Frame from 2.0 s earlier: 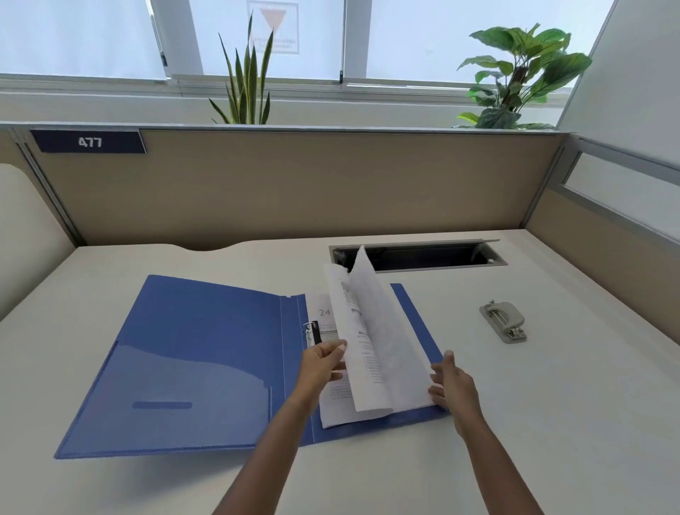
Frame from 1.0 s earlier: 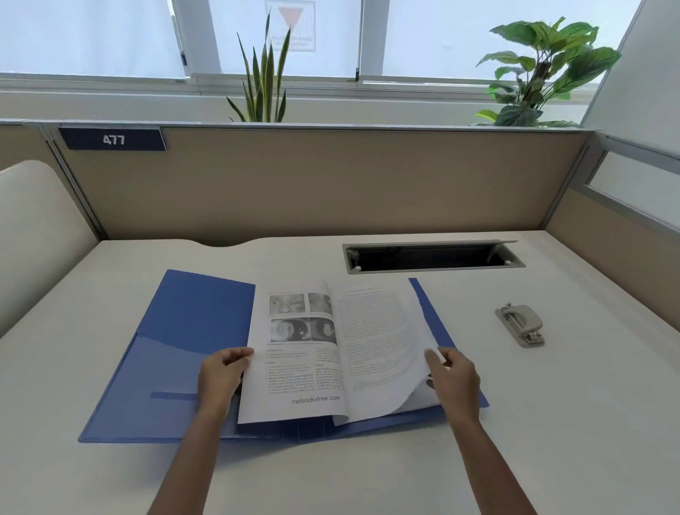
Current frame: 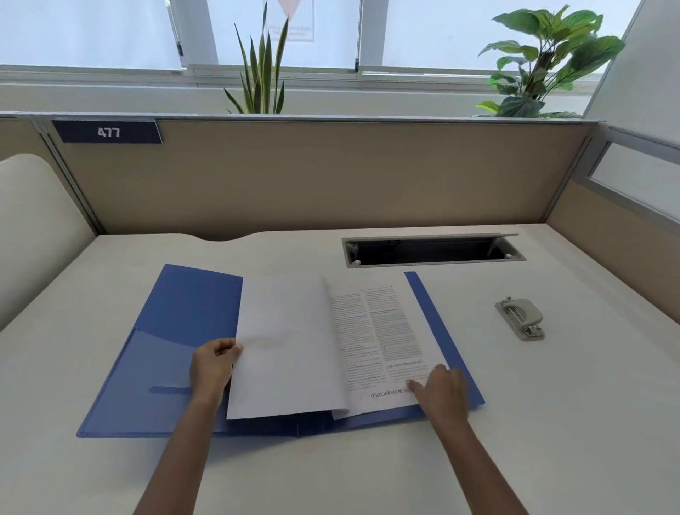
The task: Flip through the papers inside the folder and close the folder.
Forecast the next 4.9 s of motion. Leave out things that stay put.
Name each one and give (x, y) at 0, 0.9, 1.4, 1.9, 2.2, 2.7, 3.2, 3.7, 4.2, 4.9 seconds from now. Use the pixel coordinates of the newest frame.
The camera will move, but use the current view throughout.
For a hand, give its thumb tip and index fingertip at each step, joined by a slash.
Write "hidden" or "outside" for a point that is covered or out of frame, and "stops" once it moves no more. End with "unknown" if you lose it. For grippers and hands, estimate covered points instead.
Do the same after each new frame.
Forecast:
stack of printed white papers: (335, 346) (323, 344) (299, 335) (317, 333) (340, 339) (351, 343) (351, 344) (344, 342) (328, 349) (329, 349)
left hand: (239, 344)/(239, 345) (235, 350)/(238, 343) (254, 343)/(264, 339) (294, 341)/(301, 333) (290, 348)/(296, 337) (284, 357)/(289, 346) (281, 353)/(288, 344) (276, 331)/(278, 341) (238, 343)/(238, 357) (239, 351)/(236, 366)
right hand: (408, 379)/(435, 375) (401, 350)/(402, 355) (300, 364)/(325, 376) (306, 363)/(327, 376) (404, 335)/(409, 328) (433, 385)/(448, 368) (391, 346)/(394, 345) (286, 379)/(291, 368) (400, 390)/(435, 372) (404, 390)/(445, 378)

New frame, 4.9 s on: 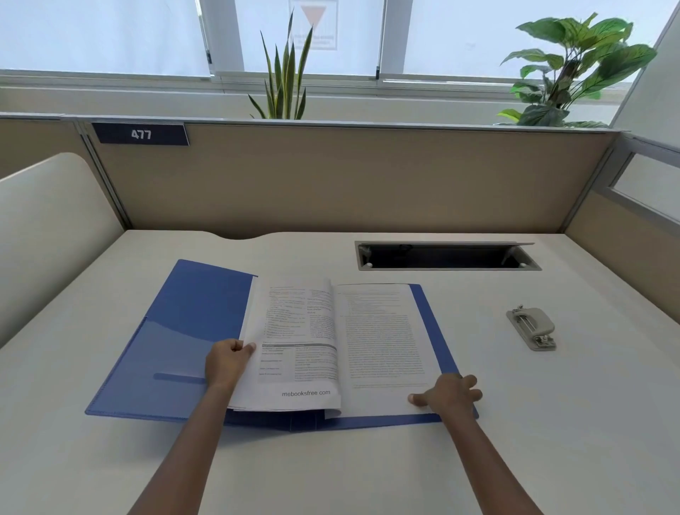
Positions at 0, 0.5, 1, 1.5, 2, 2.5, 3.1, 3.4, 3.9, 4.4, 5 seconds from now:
blue ring binder folder: (300, 351) (300, 351) (300, 351) (300, 351) (300, 351) (300, 351) (298, 346) (297, 335) (356, 334) (404, 342) (394, 346)
stack of printed white papers: (337, 347) (332, 341) (304, 331) (287, 340) (293, 346) (375, 341) (382, 349) (386, 348) (389, 348) (389, 348) hidden
left hand: (251, 343)/(247, 358) (263, 337)/(253, 329) (281, 316)/(277, 332) (247, 318)/(247, 328) (224, 340)/(230, 349) (184, 341)/(163, 327) (168, 331)/(150, 332) (152, 279)/(155, 270) (306, 231)/(317, 233) (372, 355)/(372, 331) (365, 357)/(362, 381)
right hand: (408, 392)/(451, 382) (404, 327)/(405, 316) (282, 364)/(281, 359) (374, 374)/(393, 344) (377, 380)/(400, 348) (431, 337)/(422, 345) (432, 370)/(437, 369) (433, 369)/(439, 370) (433, 345)/(450, 356) (464, 312)/(453, 329) (413, 365)/(427, 342)

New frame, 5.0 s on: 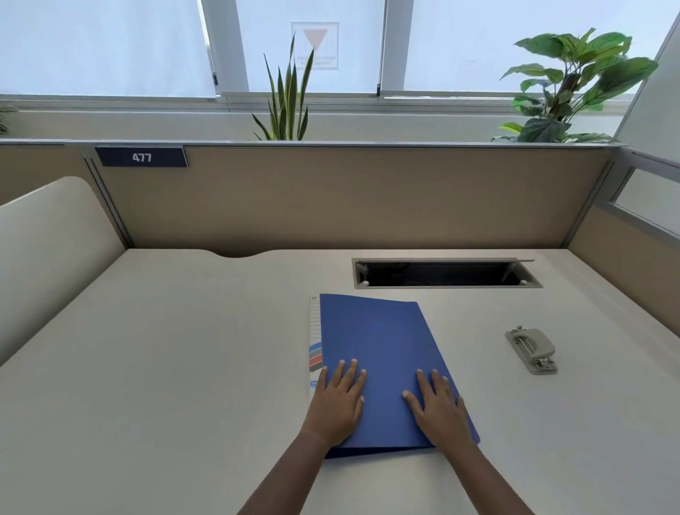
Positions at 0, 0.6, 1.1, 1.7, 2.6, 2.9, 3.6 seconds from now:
blue ring binder folder: (385, 372) (383, 370) (380, 367) (329, 329) (276, 285) stops
left hand: (356, 382)/(354, 406) (344, 382)/(309, 369) (339, 383)/(337, 382) (278, 337)/(278, 339) (219, 309)/(217, 313) (219, 306)/(218, 312) (221, 301)/(212, 305)
right hand: (406, 390)/(421, 365) (419, 386)/(457, 379) (427, 388)/(449, 405) (381, 366)/(381, 359) (306, 308)/(314, 303) (306, 308)/(317, 309) (308, 305)/(326, 308)

